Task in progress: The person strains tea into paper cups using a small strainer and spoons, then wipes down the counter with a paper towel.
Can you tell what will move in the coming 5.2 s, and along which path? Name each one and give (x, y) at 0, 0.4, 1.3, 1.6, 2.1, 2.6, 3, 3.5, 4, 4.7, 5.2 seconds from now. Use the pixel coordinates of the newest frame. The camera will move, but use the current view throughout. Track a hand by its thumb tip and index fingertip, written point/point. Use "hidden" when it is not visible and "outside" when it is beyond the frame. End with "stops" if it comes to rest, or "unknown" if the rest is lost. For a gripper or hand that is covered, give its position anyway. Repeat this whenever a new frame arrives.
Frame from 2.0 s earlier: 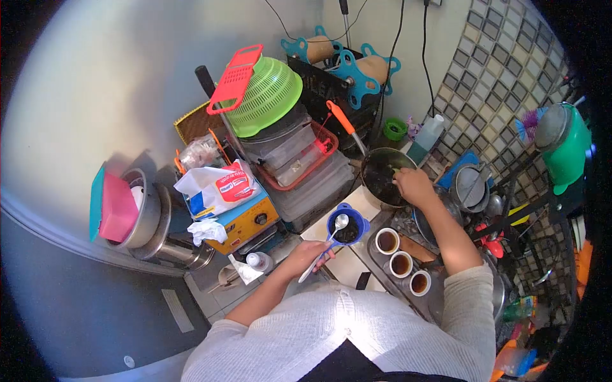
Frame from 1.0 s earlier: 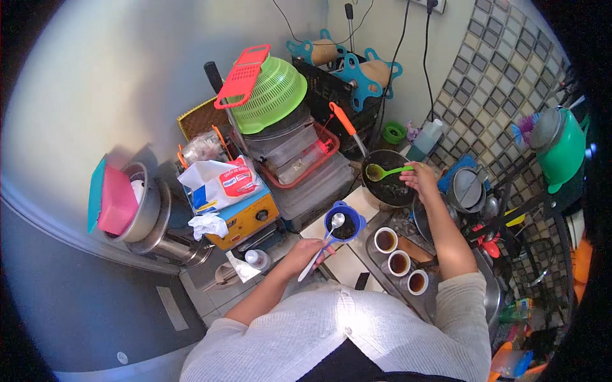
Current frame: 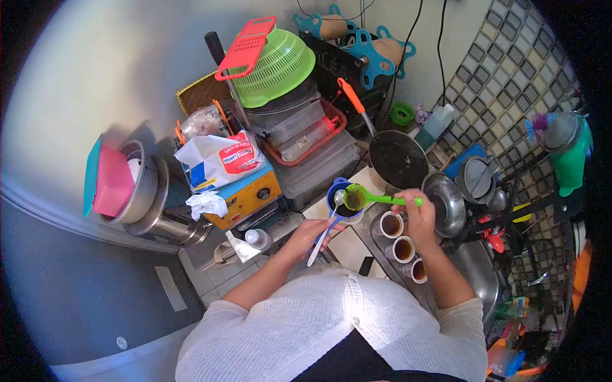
small blue strainer: (344, 202) (347, 203) (354, 209) (355, 209) (354, 206) (354, 208) (352, 208) (356, 203) (362, 199) (361, 205) (358, 205)
green plastic ladle: (377, 199) (364, 215) (400, 163) (395, 169) (404, 160) (400, 172) (381, 199) (387, 202) (409, 160) (397, 168) (403, 170)
right hand: (408, 196)/(399, 197) (380, 254)/(377, 245) (402, 165)/(406, 167) (408, 155)/(402, 162) (433, 149)/(423, 152) (438, 161)/(426, 165) (419, 194)/(405, 196) (409, 234)/(404, 226) (413, 165)/(414, 162) (424, 161)/(416, 162) (436, 163)/(426, 163)

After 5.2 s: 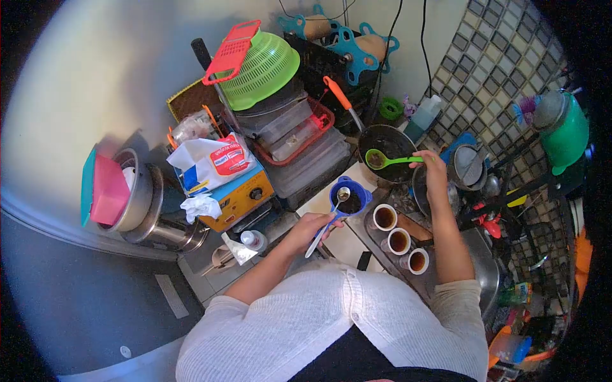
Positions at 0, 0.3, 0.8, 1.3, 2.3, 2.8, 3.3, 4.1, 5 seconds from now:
green plastic ladle: (392, 161) (384, 173) (374, 196) (397, 153) (385, 155) (398, 145) (382, 155) (388, 154) (370, 194)
right hand: (425, 153)/(415, 154) (420, 163)/(410, 165) (400, 219)/(396, 216) (404, 158)/(404, 157) (411, 147)/(403, 148) (398, 152)/(401, 153) (390, 153)/(388, 153) (417, 147)/(408, 147) (402, 203)/(395, 203)

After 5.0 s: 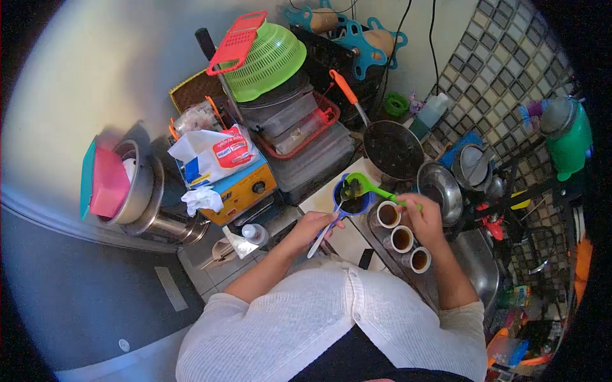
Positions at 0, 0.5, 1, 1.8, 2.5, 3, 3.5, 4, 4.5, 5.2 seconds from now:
long metal spoon: (329, 222) (328, 221) (328, 222) (332, 219) (333, 221) (333, 221) (333, 221) (334, 219) (334, 225) (340, 229)
green plastic ladle: (377, 191) (369, 207) (366, 213) (376, 158) stops
right hand: (408, 201)/(400, 201) (393, 242)/(388, 234) (386, 245)/(379, 238) (366, 237)/(366, 235) (369, 242)/(371, 240) (425, 175)/(426, 167) (432, 166)/(440, 169) (344, 243)/(336, 237) (342, 240)/(335, 235) (350, 233)/(344, 229)

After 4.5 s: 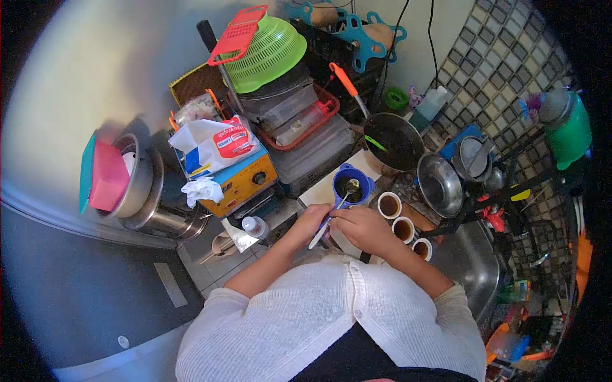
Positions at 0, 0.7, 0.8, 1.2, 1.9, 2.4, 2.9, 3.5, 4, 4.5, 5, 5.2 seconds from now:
small blue strainer: (352, 187) (352, 186) (352, 186) (354, 186) (357, 179) (354, 180) (348, 171) (356, 178) (359, 177) (359, 178) (357, 178) (358, 183)
long metal spoon: (335, 214) (341, 218) (361, 215) (390, 196) (396, 184) (376, 187) (379, 184) (382, 165) (378, 157) (375, 158) (375, 162) (380, 161)
left hand: (330, 203)/(335, 217) (330, 203)/(338, 217) (331, 204)/(341, 215) (341, 209)/(350, 214) (340, 202)/(341, 217) (343, 205)/(337, 219) (338, 194)/(334, 211) (345, 200)/(337, 218) (346, 197)/(336, 217) (348, 199)/(338, 217) (345, 189)/(345, 208) (346, 195)/(345, 211)
right hand: (344, 229)/(336, 224) (351, 222)/(345, 218) (357, 215)/(353, 211) (399, 191)/(393, 183) (414, 176)/(399, 183) (374, 183)/(374, 187) (384, 180)/(377, 185) (396, 149)/(390, 154) (369, 160)/(366, 159) (366, 164)/(366, 160) (368, 160)/(365, 158) (386, 148)/(378, 152)

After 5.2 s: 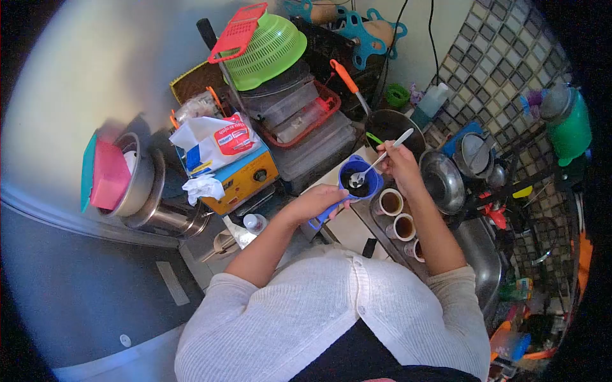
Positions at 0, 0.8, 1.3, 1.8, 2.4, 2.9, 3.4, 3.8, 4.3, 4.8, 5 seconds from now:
long metal spoon: (382, 158) (378, 153) (380, 156) (386, 155) (381, 154) (376, 153) stops
right hand: (387, 144)/(379, 148) (372, 155)/(381, 148) (371, 159)/(381, 152) (391, 139)/(386, 150) (375, 158)/(379, 154) (368, 161)/(372, 152) (365, 159)/(369, 150) (364, 160)/(366, 150) (367, 151)/(370, 152) stops

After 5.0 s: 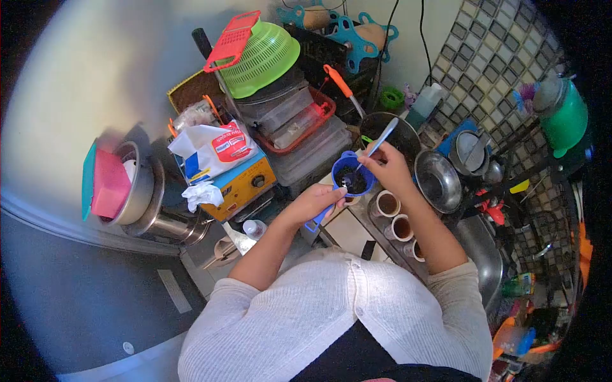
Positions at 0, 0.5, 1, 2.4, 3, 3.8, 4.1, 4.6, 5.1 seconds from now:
long metal spoon: (370, 153) (375, 181) (378, 184) (375, 186) (383, 186) (375, 192) (395, 173) (417, 143) (398, 136)
left hand: (345, 191)/(339, 208) (345, 192)/(338, 211) (346, 196)/(338, 214) (347, 194)/(339, 214) (344, 191)/(338, 210) (345, 193)/(337, 212) (348, 194)/(341, 212) (343, 189)/(340, 207) (344, 205)/(338, 220)
right hand: (362, 157)/(367, 151) (373, 178)/(373, 173) (383, 181)/(380, 177) (372, 195)/(369, 191) (380, 191)/(376, 187) (378, 192)/(376, 191) (408, 163)/(414, 150) (446, 144)/(437, 143) (408, 122)/(412, 116)

